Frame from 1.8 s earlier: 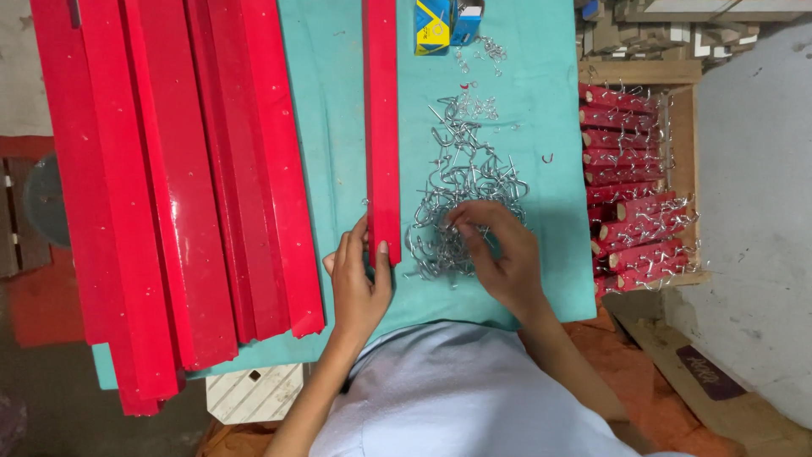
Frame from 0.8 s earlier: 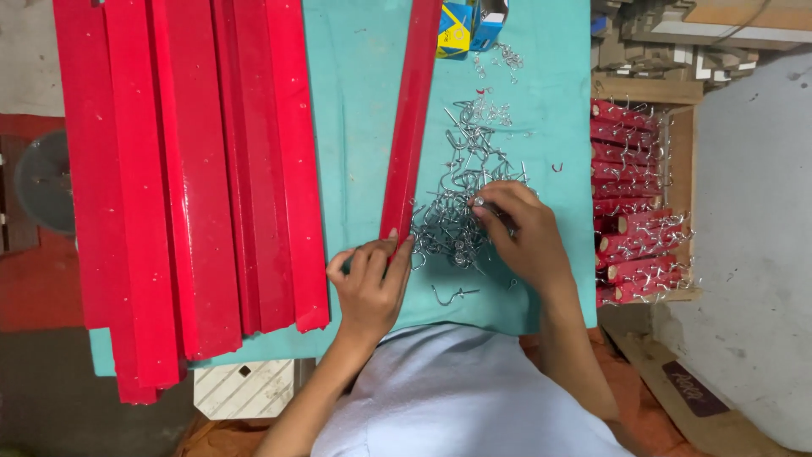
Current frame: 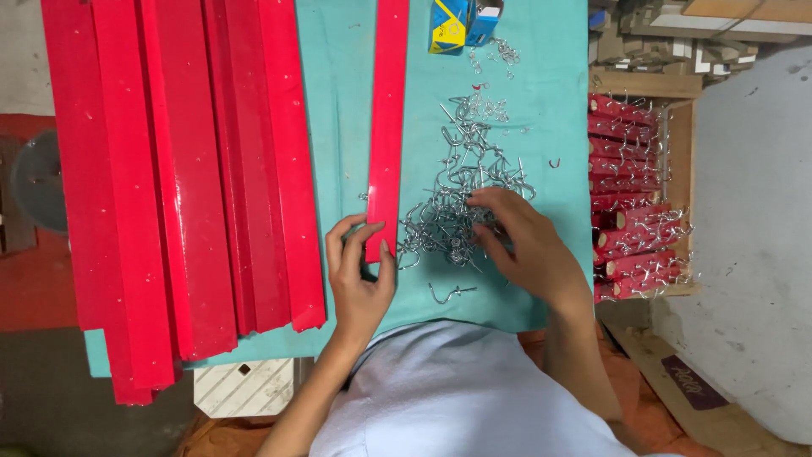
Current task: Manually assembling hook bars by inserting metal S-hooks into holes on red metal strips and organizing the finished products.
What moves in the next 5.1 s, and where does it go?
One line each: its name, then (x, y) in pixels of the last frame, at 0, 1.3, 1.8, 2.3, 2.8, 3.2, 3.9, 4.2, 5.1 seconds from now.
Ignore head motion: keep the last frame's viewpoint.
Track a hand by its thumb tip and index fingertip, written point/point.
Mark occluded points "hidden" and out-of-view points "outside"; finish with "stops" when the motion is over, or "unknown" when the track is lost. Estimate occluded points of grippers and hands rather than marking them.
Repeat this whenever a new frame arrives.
red strip with holes: (388, 114) hidden outside (372, 26) (375, 107) (373, 124) (373, 132) (369, 127) (374, 109)
tangled pile of metal hooks: (462, 211) (462, 211) (462, 211) (462, 211) (462, 211) (462, 211) (475, 201) stops
right hand: (476, 228)/(468, 203) (492, 224)/(482, 206) (496, 207)/(492, 186) (496, 199)/(494, 190) (500, 165)/(502, 165) (490, 181)/(489, 175) (428, 245)/(413, 228) (416, 247)/(421, 238) (449, 275)/(454, 285)

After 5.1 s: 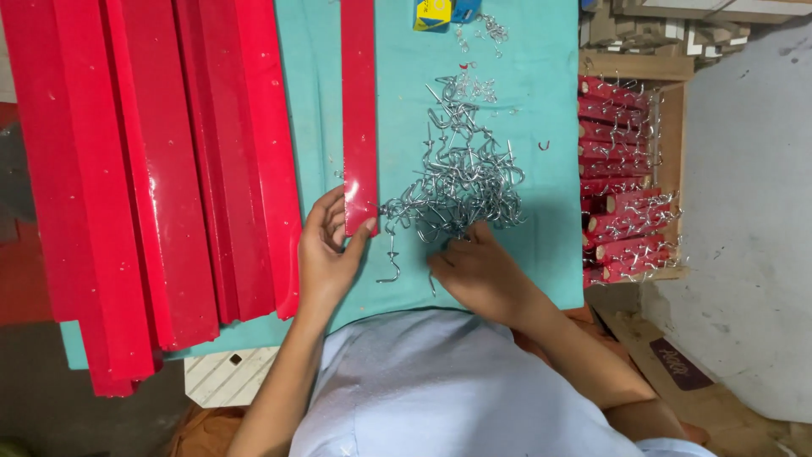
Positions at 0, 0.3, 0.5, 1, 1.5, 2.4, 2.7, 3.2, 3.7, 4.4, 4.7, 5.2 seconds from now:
red strip with holes: (359, 89) (355, 98) (355, 103) (352, 111) (354, 112) (354, 114) (358, 114) (360, 116) (360, 118) (356, 104) stops
metal screw hook: (434, 279) (427, 241) (397, 223) (382, 228) (386, 227) (388, 228) (394, 223) (391, 225) stops
left hand: (374, 223)/(344, 187) (366, 234)/(334, 194) (368, 238)/(335, 199) (364, 236)/(334, 201) (364, 235)/(335, 200) (369, 235)/(349, 208) (370, 233)/(351, 207) (368, 233)/(351, 209) (368, 232)/(351, 210) (367, 233)/(342, 199) (367, 234)/(343, 198) (367, 231)/(351, 204)
right hand: (439, 262)/(444, 272) (427, 238)/(422, 228) (396, 217)/(397, 210) (383, 232)/(376, 218) (393, 228)/(384, 223) (397, 230)/(388, 236) (397, 228)/(393, 230) (388, 225)/(390, 233) (399, 226)/(389, 233) (384, 232)/(383, 233) (384, 236)/(385, 230) (393, 229)/(389, 231)

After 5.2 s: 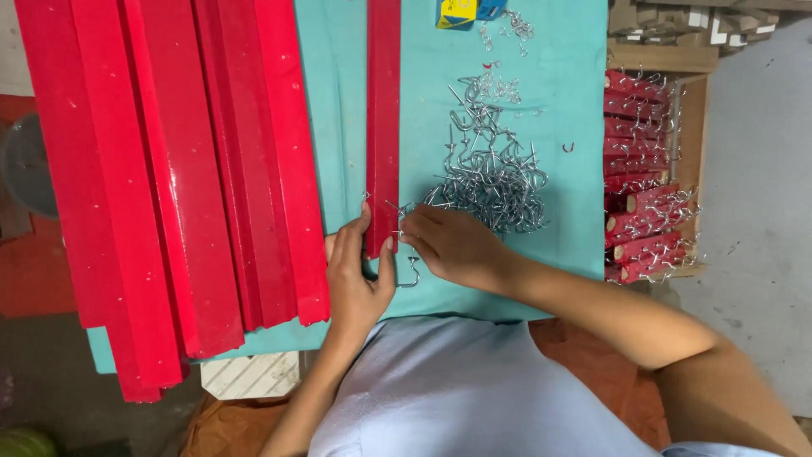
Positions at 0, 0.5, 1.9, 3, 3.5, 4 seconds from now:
red strip with holes: (383, 107) (389, 118) (400, 116) (263, 252) (428, 97) (388, 95)
metal screw hook: (407, 234) (415, 237) (424, 240) hidden hidden hidden
left hand: (389, 240)/(374, 212) (397, 245)/(382, 216) (402, 249)/(382, 212) (279, 438)/(101, 317) (368, 266)/(360, 246) (349, 264)/(337, 245)
right hand: (413, 236)/(410, 238) (410, 237)/(415, 243) (422, 247)/(429, 246) (368, 177)/(367, 154) outside/(467, 2) (418, 37)/(424, 68)

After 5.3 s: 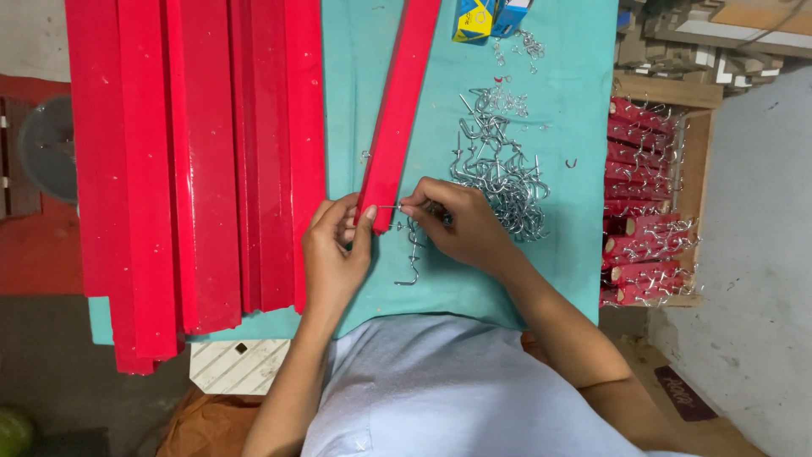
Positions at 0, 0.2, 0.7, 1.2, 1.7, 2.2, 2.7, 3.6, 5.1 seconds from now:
metal screw hook: (402, 207) (403, 208) (401, 211) (395, 218) (393, 218) stops
metal screw hook: hidden hidden hidden hidden hidden hidden (442, 229) (517, 117) (425, 157)
left hand: (372, 210)/(360, 198) (375, 211)/(362, 198) (378, 214)/(363, 200) (379, 215)/(367, 197) (379, 214)/(369, 197) (355, 200)/(343, 189) (368, 206)/(362, 199) (377, 229)/(371, 212) (395, 239)/(364, 198)
right hand: (407, 205)/(410, 213) (408, 207)/(413, 216) (404, 211)/(411, 218) (396, 211)/(405, 226) (394, 210)/(401, 228) (398, 223)/(402, 191) (436, 232)/(437, 224) (535, 94)/(516, 94) (416, 168)/(415, 160)

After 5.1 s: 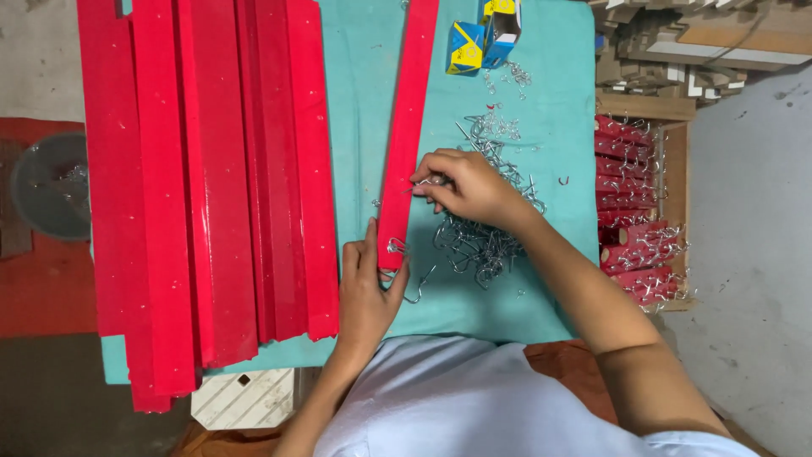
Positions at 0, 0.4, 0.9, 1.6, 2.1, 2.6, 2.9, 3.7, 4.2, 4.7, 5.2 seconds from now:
red strip with holes: (407, 121) (407, 120) (407, 120) (409, 123) (408, 122) (410, 120) (414, 121) (413, 128) (417, 154) (413, 149) (412, 147)
metal screw hook: (428, 182) (425, 179) (417, 177) (410, 181) (395, 177) (402, 174) (416, 182) (414, 214) stops
metal screw hook: (420, 287) (420, 287) (420, 287) (420, 287) (420, 287) (420, 287) (420, 287) (462, 274) (462, 139) (437, 130) (437, 129)
left hand: (403, 261)/(371, 223) (403, 260)/(371, 222) (402, 260)/(370, 221) (400, 261)/(373, 225) (402, 261)/(374, 225) (402, 261)/(375, 226) (408, 260)/(382, 230) (407, 246)/(393, 177) (425, 232)/(398, 157) (429, 233)/(398, 137) (428, 232)/(403, 136)
right hand: (419, 192)/(418, 184) (419, 184)/(417, 177) (416, 181)/(417, 180) (411, 185)/(413, 187) (397, 179)/(399, 181) (399, 176)/(398, 178) (402, 181)/(400, 141) (467, 282)/(460, 272) (441, 145)/(442, 133) (421, 133)/(431, 127) (421, 135)/(433, 130)

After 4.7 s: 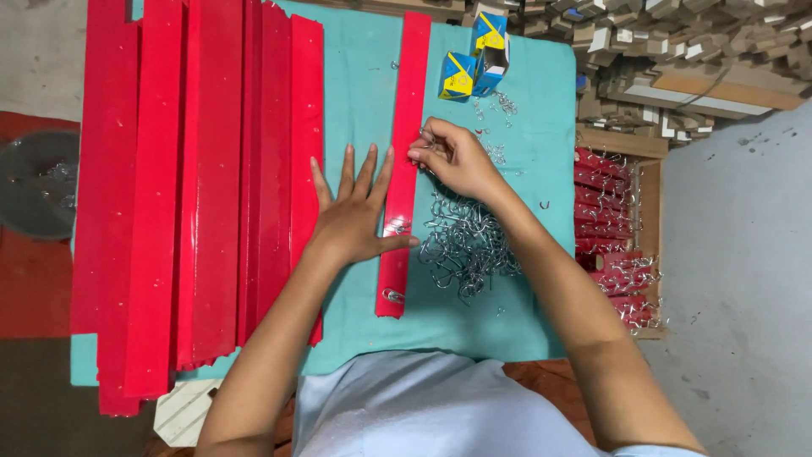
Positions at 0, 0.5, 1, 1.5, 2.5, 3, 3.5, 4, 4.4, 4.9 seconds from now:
red strip with holes: (403, 165) (403, 163) (403, 162) (403, 154) (402, 158) (401, 163) (406, 166) (409, 180) (405, 177) (406, 201)
metal screw hook: (428, 149) (428, 149) (401, 152) (401, 146) (395, 150) (401, 158) (409, 162) (413, 180) (407, 172) (406, 202)
left hand: (415, 246)/(390, 153) (414, 244)/(395, 152) (411, 244)/(392, 155) (412, 244)/(391, 156) (412, 228)/(386, 162) (406, 226)/(388, 161) (407, 235)/(392, 164) (423, 242)/(396, 179) (418, 242)/(391, 173) (378, 214)/(369, 148)
right hand: (413, 151)/(422, 146) (412, 153)/(424, 149) (397, 160)/(410, 165) (395, 163)/(407, 162) (400, 160)/(403, 159) (406, 159)/(403, 167) (411, 166)/(422, 172) (412, 182)/(414, 189) (403, 178)/(408, 183) (439, 196)/(442, 195)

